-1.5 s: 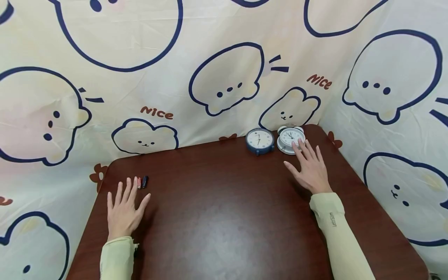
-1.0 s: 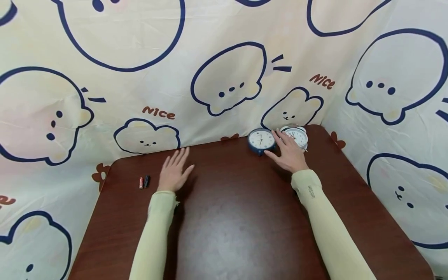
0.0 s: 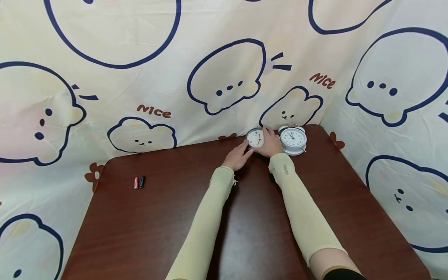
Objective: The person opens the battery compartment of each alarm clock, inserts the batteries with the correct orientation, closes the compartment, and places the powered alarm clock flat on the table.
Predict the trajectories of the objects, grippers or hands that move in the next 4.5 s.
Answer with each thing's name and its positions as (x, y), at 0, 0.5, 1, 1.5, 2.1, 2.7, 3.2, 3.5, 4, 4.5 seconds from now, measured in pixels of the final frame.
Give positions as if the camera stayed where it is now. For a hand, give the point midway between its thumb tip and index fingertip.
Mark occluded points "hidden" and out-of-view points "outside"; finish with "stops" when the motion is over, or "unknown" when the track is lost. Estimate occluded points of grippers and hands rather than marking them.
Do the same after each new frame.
blue round alarm clock: (257, 138) (249, 145) (243, 146) (237, 148) (229, 153) (227, 160) (227, 168) (228, 175) (228, 178) (229, 179)
left hand: (246, 145) (236, 144) (233, 146) (224, 148) (214, 152) (210, 158) (210, 166) (210, 173) (211, 177) (215, 177)
right hand: (253, 136) (246, 142) (241, 143) (236, 144) (238, 142) (234, 151) (233, 161) (233, 168) (234, 171) (234, 172)

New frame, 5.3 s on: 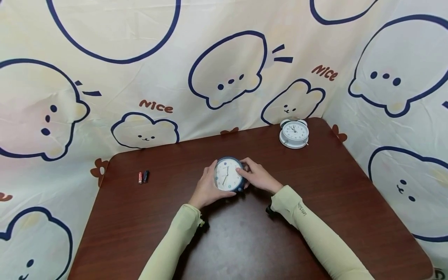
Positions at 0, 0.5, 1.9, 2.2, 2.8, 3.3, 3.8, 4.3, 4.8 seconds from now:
left hand: (221, 176) (218, 175) (220, 168) (220, 168) (219, 168) (218, 166) (223, 169) (220, 169) (214, 167)
right hand: (232, 167) (233, 171) (227, 174) (227, 172) (226, 174) (226, 174) (225, 176) (227, 175) (231, 172)

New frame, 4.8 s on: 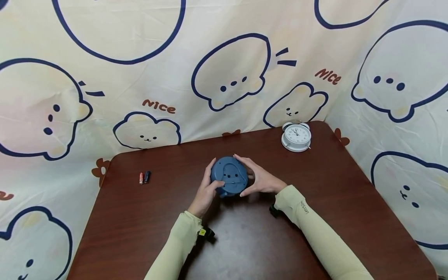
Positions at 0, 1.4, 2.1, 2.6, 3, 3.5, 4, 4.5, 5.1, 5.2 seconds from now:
right hand: (233, 175) (233, 171) (235, 170) (231, 169) (225, 173) (222, 178) stops

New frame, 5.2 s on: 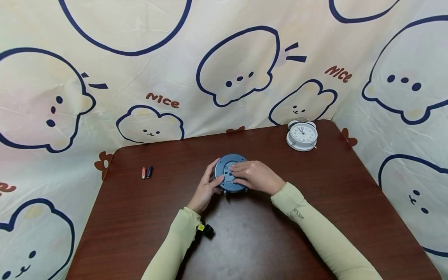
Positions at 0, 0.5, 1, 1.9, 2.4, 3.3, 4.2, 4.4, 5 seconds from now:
blue battery compartment cover: (231, 180) (230, 179) (230, 179) (229, 178) (229, 177) (229, 178) (230, 174) (231, 173) (239, 164)
right hand: (227, 177) (227, 177) (226, 177) (229, 176) (228, 177) (225, 184) (229, 174) (231, 172) (237, 165)

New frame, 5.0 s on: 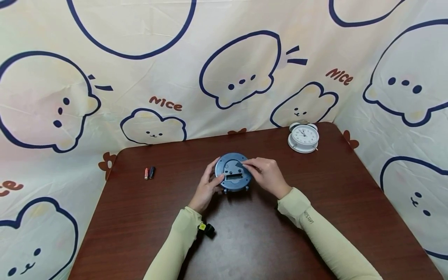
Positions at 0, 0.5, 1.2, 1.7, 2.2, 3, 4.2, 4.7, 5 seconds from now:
blue battery compartment cover: (240, 165) (247, 159) (257, 160) (260, 165) (259, 166) (258, 166) (258, 166) (256, 164) hidden
right hand: (238, 165) (246, 160) (255, 159) (258, 164) (254, 164) (255, 166) (255, 166) (248, 157) (241, 153)

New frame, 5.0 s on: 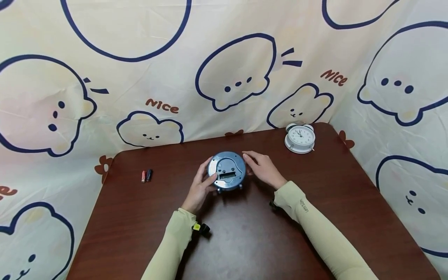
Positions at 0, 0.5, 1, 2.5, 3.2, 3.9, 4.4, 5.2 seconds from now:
red and white AA battery: (143, 177) (143, 177) (143, 177) hidden (144, 173) (149, 169) (187, 164) (194, 170)
left hand: (210, 164) (213, 167) (212, 167) (143, 168) (141, 172) (143, 165) (184, 165) (193, 172)
right hand: (238, 155) (234, 163) stops

